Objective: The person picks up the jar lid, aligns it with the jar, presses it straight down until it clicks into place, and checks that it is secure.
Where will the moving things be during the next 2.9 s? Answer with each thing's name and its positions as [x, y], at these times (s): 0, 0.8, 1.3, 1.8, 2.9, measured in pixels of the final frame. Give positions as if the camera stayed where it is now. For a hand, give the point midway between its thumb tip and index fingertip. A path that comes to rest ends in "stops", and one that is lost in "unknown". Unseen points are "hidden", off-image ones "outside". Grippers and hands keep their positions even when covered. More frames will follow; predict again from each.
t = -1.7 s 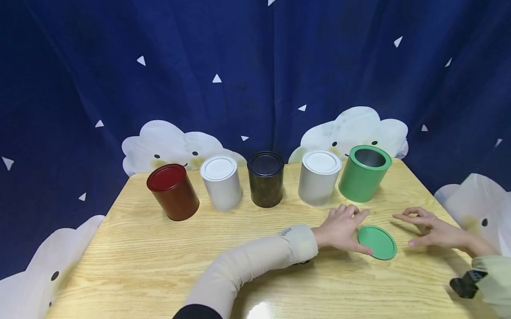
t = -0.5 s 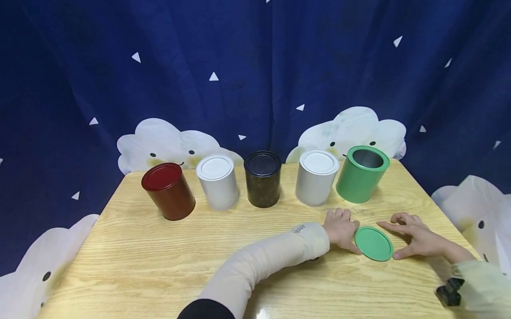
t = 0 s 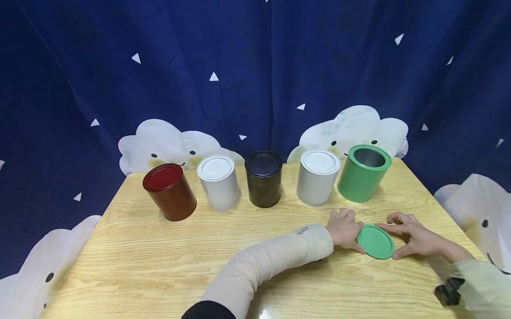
green round jar lid: [375, 242] [378, 232] [384, 219] [390, 198] [385, 156]
left hand: [366, 240] [370, 227] [374, 214] [379, 191] [373, 152]
right hand: [384, 241] [388, 233] [395, 218] [402, 198] [400, 156]

